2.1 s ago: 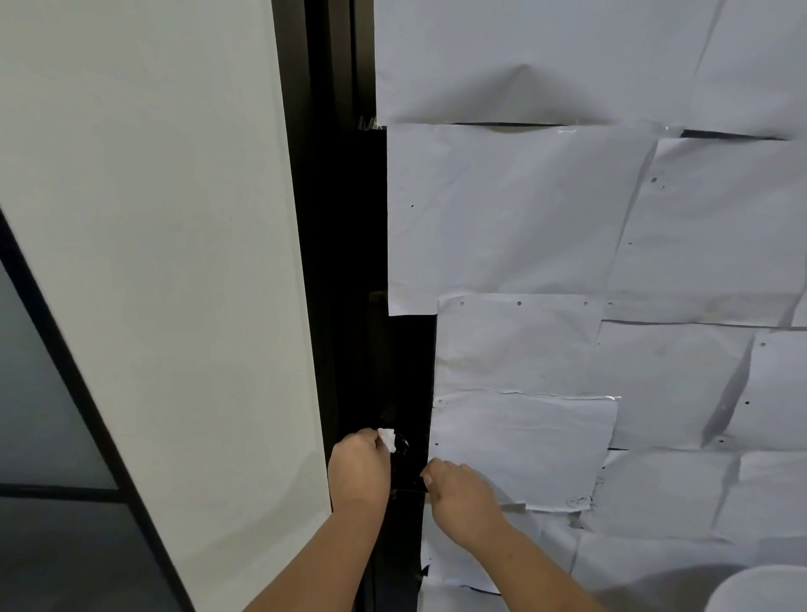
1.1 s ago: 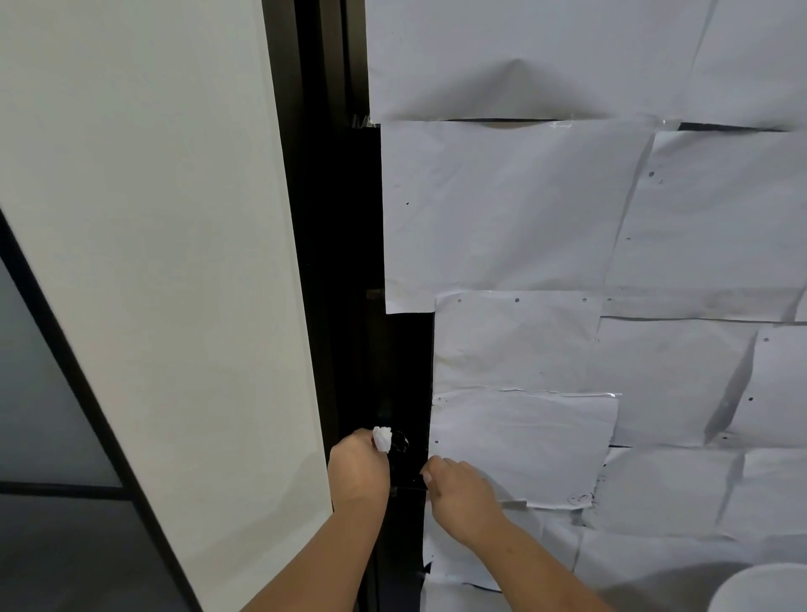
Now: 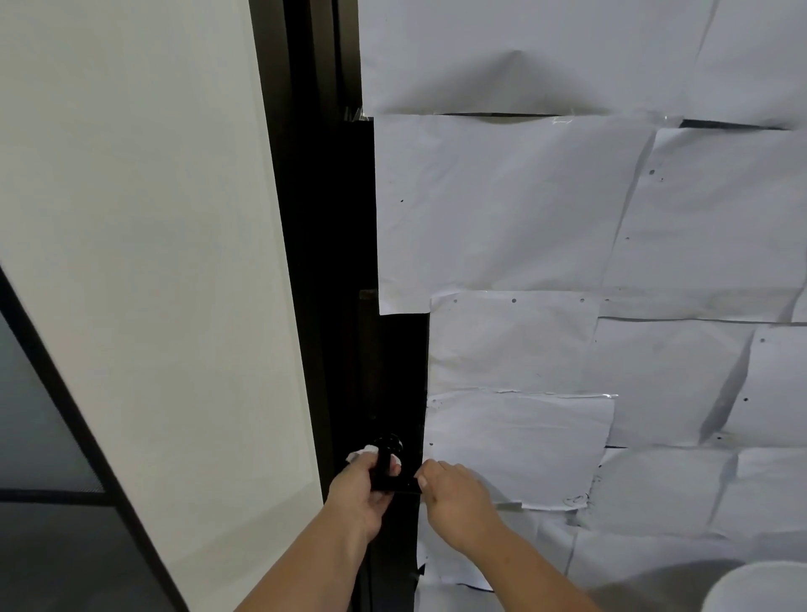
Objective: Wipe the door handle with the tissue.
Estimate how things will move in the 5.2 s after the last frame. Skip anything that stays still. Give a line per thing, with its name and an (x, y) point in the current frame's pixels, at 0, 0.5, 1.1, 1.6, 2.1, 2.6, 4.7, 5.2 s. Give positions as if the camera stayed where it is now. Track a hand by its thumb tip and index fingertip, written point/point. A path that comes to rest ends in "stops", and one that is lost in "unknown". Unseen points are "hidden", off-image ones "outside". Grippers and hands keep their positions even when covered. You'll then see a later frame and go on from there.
white tissue: (368, 453) (393, 451) (399, 456) (400, 456) (404, 455) (404, 467) (376, 445) (409, 452)
left hand: (381, 456)/(382, 454) (380, 444)/(385, 456) (386, 447)/(386, 450) (384, 442)/(387, 452) (384, 483)/(395, 466) (374, 491)/(398, 467) (388, 450)/(396, 460) (390, 456)/(413, 459)

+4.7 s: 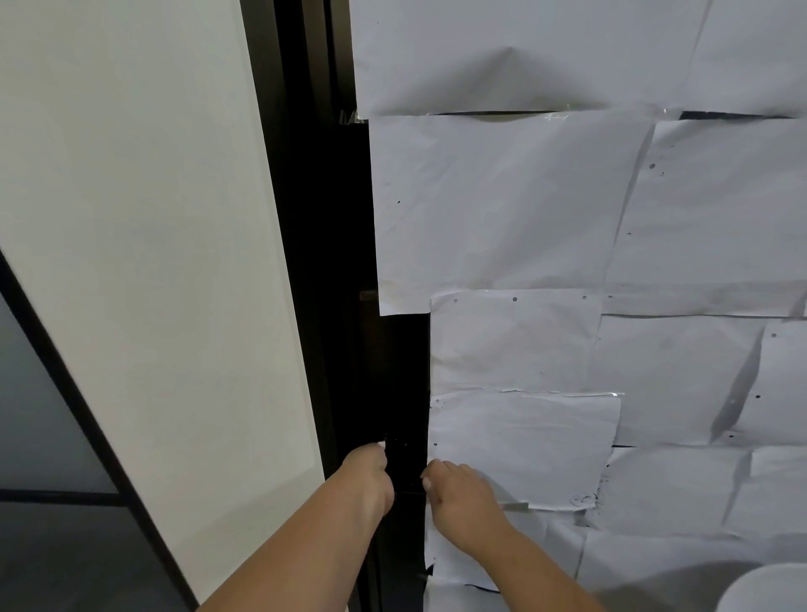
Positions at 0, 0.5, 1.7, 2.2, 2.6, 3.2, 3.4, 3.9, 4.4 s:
white tissue: (381, 445) (414, 452) (418, 455) (420, 457) (391, 431) (372, 436) (374, 440) (395, 469) (397, 476)
left hand: (393, 450)/(401, 460) (394, 456)/(418, 458) (392, 469)/(405, 453) (390, 456)/(400, 446) (385, 473)/(382, 468) (370, 444)/(373, 443) (371, 442)/(370, 443) (391, 467)/(396, 479) (399, 488)/(397, 460)
right hand: (430, 477)/(427, 479) (428, 476)/(427, 479) (431, 475)/(439, 485) (431, 474)/(439, 483) (431, 475)/(436, 481) (431, 474)/(434, 480) (431, 474)/(434, 480) (433, 473)/(427, 471) (407, 479)/(411, 466)

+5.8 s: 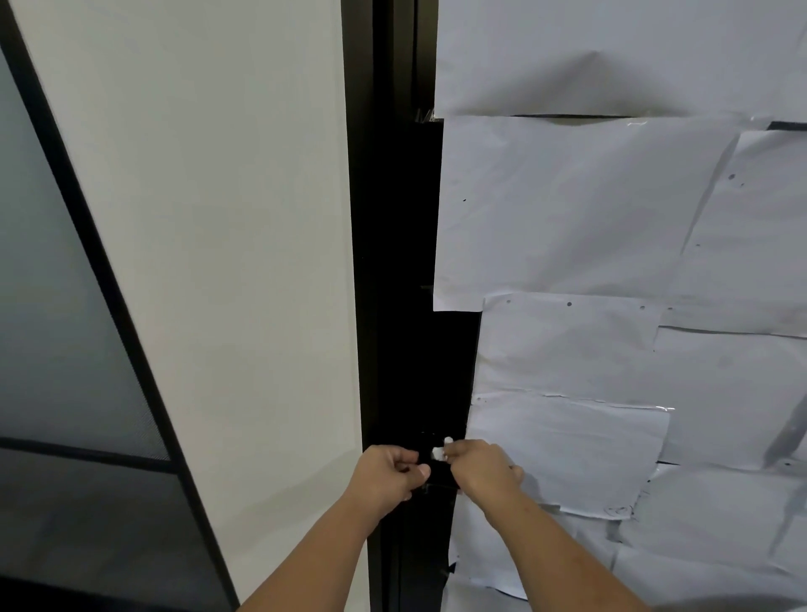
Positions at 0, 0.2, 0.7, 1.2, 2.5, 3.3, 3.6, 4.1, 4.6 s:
white tissue: (441, 450) (443, 439) (439, 429) (445, 423) (438, 455) (440, 447) (437, 457) (442, 438) (453, 480)
right hand: (465, 463)/(440, 450) (465, 461)/(440, 431) (459, 461)/(435, 416) (455, 480)/(441, 434) (444, 462)/(445, 468) (454, 445)/(449, 457) (448, 458)/(447, 469) (456, 431)/(446, 434) (472, 473)/(464, 464)

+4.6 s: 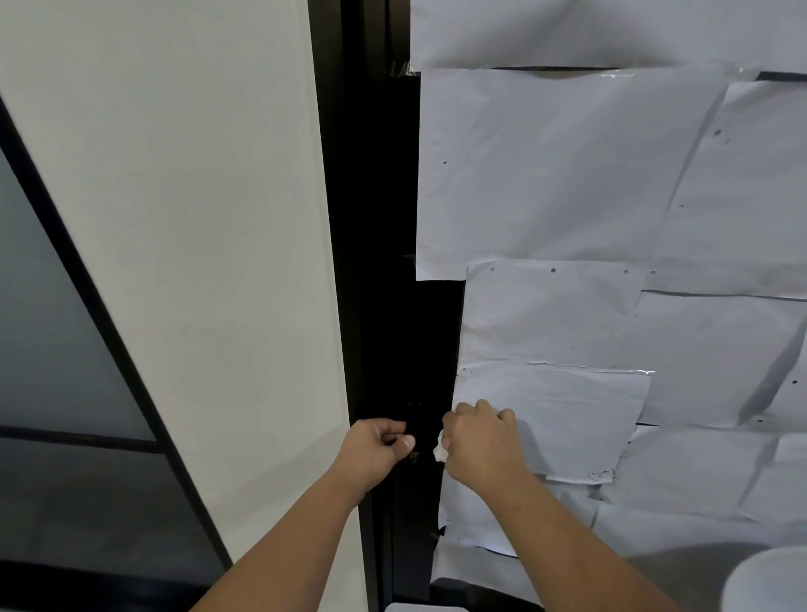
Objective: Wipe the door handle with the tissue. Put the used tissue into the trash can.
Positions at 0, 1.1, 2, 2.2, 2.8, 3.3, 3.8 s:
white tissue: (440, 448) (462, 460) (453, 445) (456, 447) (442, 490) (451, 552) outside
left hand: (411, 437)/(406, 423) (412, 440)/(406, 422) (433, 438)/(431, 436) (430, 440)/(430, 439) (412, 482)/(409, 485) (415, 553)/(425, 547) outside
right hand: (458, 441)/(450, 433) (495, 457)/(476, 450) (493, 468)/(479, 458) (508, 472)/(493, 464) (502, 516)/(486, 509) (497, 569)/(482, 557) outside

